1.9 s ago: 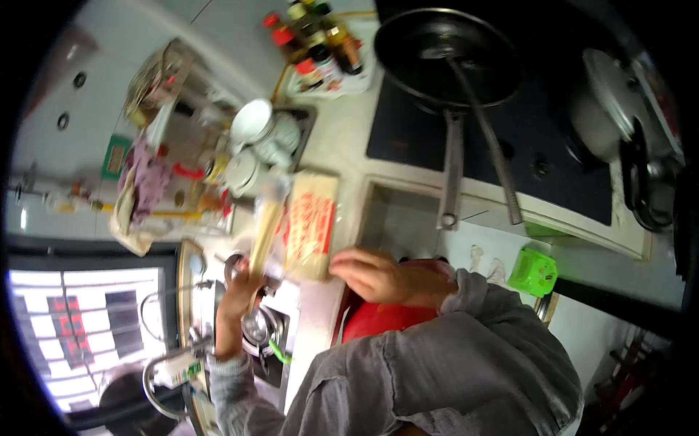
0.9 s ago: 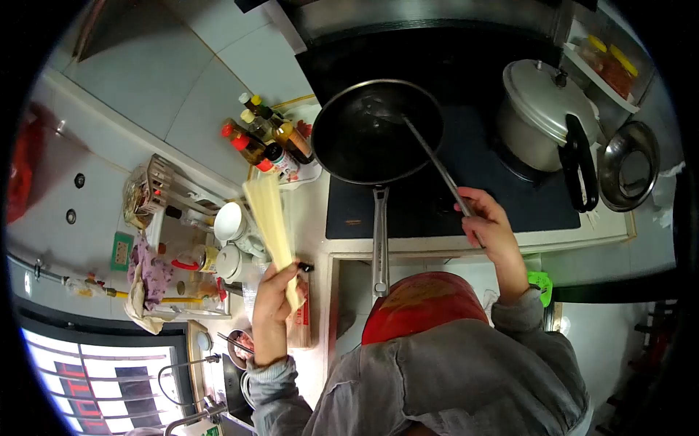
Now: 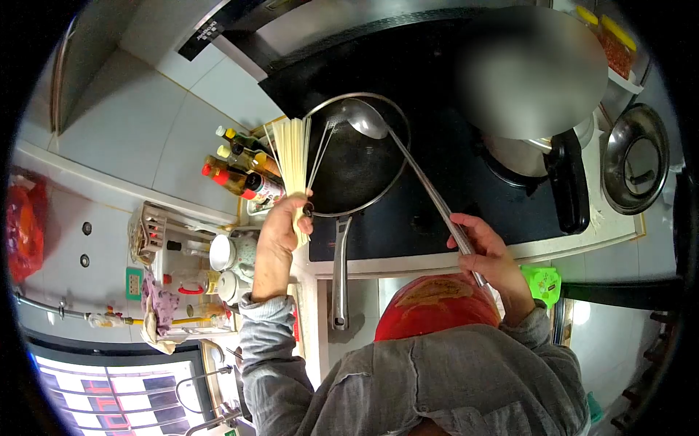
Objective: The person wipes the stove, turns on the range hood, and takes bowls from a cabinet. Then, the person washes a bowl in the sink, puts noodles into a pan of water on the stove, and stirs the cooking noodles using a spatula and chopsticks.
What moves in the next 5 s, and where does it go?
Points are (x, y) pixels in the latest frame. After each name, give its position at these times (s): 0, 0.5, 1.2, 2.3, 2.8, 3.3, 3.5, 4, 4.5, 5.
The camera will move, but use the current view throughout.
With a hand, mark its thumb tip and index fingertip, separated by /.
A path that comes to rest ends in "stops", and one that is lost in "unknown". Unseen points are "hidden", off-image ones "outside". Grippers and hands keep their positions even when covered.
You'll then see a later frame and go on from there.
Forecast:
large bunch of dry noodles: (294, 174) (296, 162) (282, 169) (315, 156) (350, 165) stops
long metal ladle: (415, 169) (431, 164) (430, 173) (432, 180) (434, 179) (370, 157) (365, 177) (342, 205) stops
small black remote: (308, 209) (313, 179) (308, 186) hidden hidden (261, 222) (246, 289) (254, 343) hidden hidden
left hand: (303, 199)/(308, 193) (310, 177)/(313, 176) (297, 190)/(300, 181) (328, 176)/(323, 169) (311, 159)/(313, 158) (254, 229)/(252, 222) (239, 294)/(237, 288) (253, 347)/(252, 343) (270, 324)/(268, 327) (262, 324)/(258, 324)
right hand: (465, 262)/(455, 219) (479, 262)/(468, 219) (475, 270)/(465, 227) (472, 277)/(463, 236) (472, 277)/(464, 236) (440, 246)/(426, 211) (430, 254)/(415, 218) (391, 259)/(377, 234) (392, 272)/(385, 246) (389, 277)/(385, 247)

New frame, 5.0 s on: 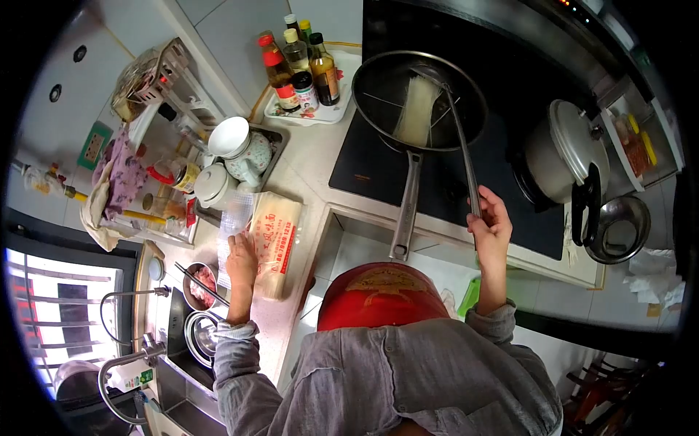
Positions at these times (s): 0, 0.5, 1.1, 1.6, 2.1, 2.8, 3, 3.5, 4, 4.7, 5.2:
small bunch of dry noodles: hidden hidden (246, 229) (233, 231) (215, 192) (396, 77) (412, 111) hidden hidden hidden hidden
long metal ladle: (461, 136) (451, 145) (456, 149) (453, 152) (452, 146) (498, 145) (505, 138) (457, 131) (455, 154) (454, 170) (454, 170)
noodle package with red print: (273, 242) (273, 242) (273, 242) (273, 242) (273, 242) (273, 242) (273, 242) (273, 242) (273, 241) (279, 250) (429, 367)
left hand: (251, 239)/(244, 239) (251, 241)/(248, 238) (242, 252)/(239, 255) (236, 258)/(233, 262) (223, 214)/(222, 220) (401, 81)/(400, 85) (416, 99)/(399, 88) (240, 248)/(230, 242) (258, 254)/(220, 240) (270, 258)/(269, 254) (446, 390)/(450, 388)
right hand: (470, 217)/(479, 188) (470, 216)/(478, 187) (476, 220)/(484, 191) (474, 219)/(481, 189) (478, 217)/(484, 186) (514, 229)/(523, 199) (518, 227)/(524, 198) (492, 200)/(494, 176) (509, 210)/(490, 205) (403, 317)/(407, 301) (453, 398)/(466, 388)

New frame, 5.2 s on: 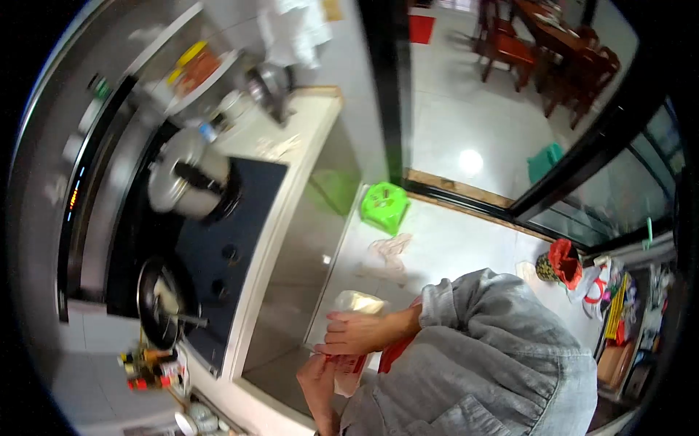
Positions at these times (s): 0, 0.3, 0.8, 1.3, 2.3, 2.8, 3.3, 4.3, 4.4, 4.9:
noodle package with red print: (352, 343) (473, 254) (509, 151) (503, 72) (424, 13) (378, 16) (375, 13) (344, 21) (342, 27) (339, 21)
wooden cabinet door: hidden hidden (355, 35) (355, 35) (355, 35) (355, 35) (359, 17) (368, 7) stops
left hand: (330, 363)/(328, 359) (444, 259)/(438, 250) (492, 164)/(500, 138) (493, 82)/(489, 79) (420, 28)/(419, 31) (379, 27)/(380, 32) (373, 26)/(374, 30) (328, 29)/(327, 31) (324, 38)/(323, 39) (333, 23)/(327, 26)
right hand: (347, 353)/(323, 349) (444, 268)/(442, 259) (495, 151)/(492, 153) (493, 77)/(498, 79) (424, 13)/(417, 7) (352, 31)/(349, 31) (366, 26)/(364, 24) (351, 23)/(355, 28) (350, 28)/(353, 31) (344, 29)/(342, 33)

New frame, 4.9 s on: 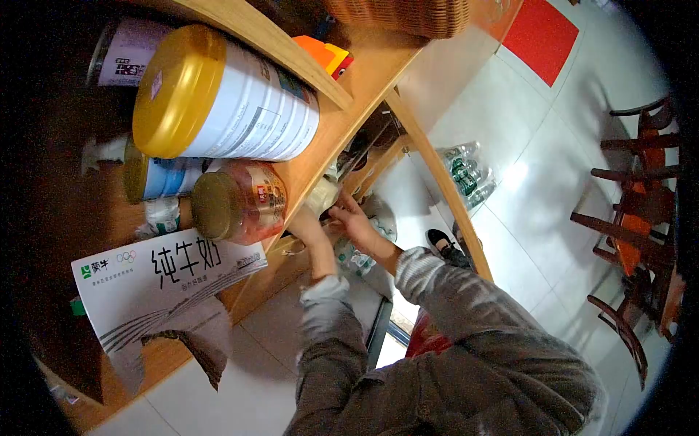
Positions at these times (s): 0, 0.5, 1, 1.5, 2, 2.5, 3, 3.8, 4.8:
wooden cabinet door: (439, 174) (439, 174) (439, 174) (444, 180) (318, 235) (359, 309) (359, 309) hidden hidden
left hand: (304, 192)/(288, 192) (302, 187)/(284, 192) (293, 192)/(279, 194) (291, 196)/(274, 196) (340, 360)/(331, 358) (386, 419)/(383, 415) outside outside outside
right hand: (333, 210)/(336, 192) (446, 271)/(447, 265) (441, 258)/(444, 252) (474, 271)/(477, 265) (331, 234)/(327, 235) (398, 360)/(398, 356) outside outside outside

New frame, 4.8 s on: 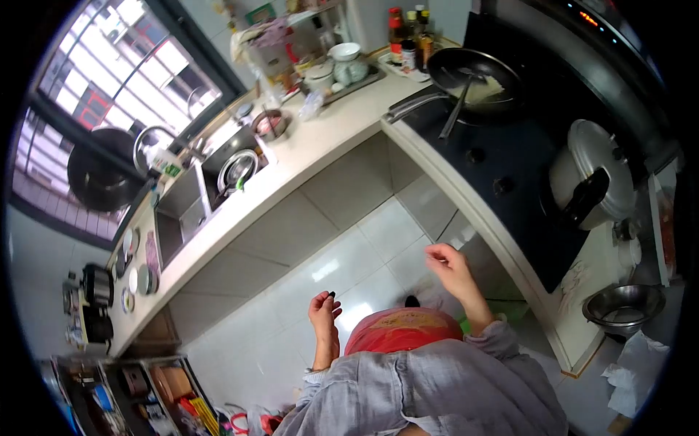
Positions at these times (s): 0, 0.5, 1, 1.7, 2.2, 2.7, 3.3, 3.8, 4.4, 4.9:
large bunch of dry noodles: (483, 90) (483, 90) (483, 90) (472, 88) (471, 85) (459, 83) (468, 79) (445, 71) (456, 66) (431, 70)
long metal ladle: (459, 105) (459, 105) (451, 79) (463, 90) (495, 101) (457, 82) (476, 89) (444, 81) (468, 92) (454, 105)
small black remote: (331, 295) (352, 204) (332, 159) (359, 173) (354, 169) (342, 158) (340, 159) (381, 121) (371, 123) (364, 125)
black frying pan: (475, 81) (475, 81) (475, 81) (475, 81) (475, 81) (475, 81) (475, 81) (475, 81) (465, 73) (441, 64)
left hand: (329, 296)/(328, 292) (351, 205)/(351, 203) (330, 160)/(331, 157) (356, 174)/(357, 172) (350, 169)/(351, 167) (339, 158)/(340, 156) (337, 159)/(339, 157) (371, 114)/(380, 119) (404, 99)/(410, 101) (354, 117)/(363, 122)
right hand: (429, 261)/(427, 251) (453, 151)/(459, 143) (440, 116)/(452, 103) (469, 136)/(473, 118) (483, 132)/(498, 123) (451, 112)/(467, 104) (456, 119)/(476, 109) (437, 112)/(452, 99) (447, 122)/(467, 110) (459, 124)/(460, 120)

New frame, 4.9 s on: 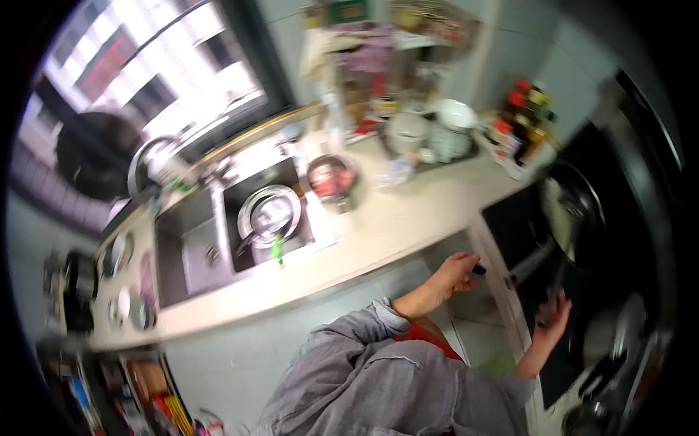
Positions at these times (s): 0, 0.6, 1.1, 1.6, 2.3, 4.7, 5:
small black remote: (478, 269) (328, 384) (235, 418) (216, 430) outside outside outside
left hand: (472, 257)/(475, 258) (318, 382)/(320, 378) (230, 420)/(231, 415) (212, 432)/(214, 429) outside outside outside
right hand: (561, 302)/(560, 289) (382, 324)/(378, 317) (227, 396)/(226, 391) (180, 406)/(181, 404) (143, 404)/(144, 403) outside outside

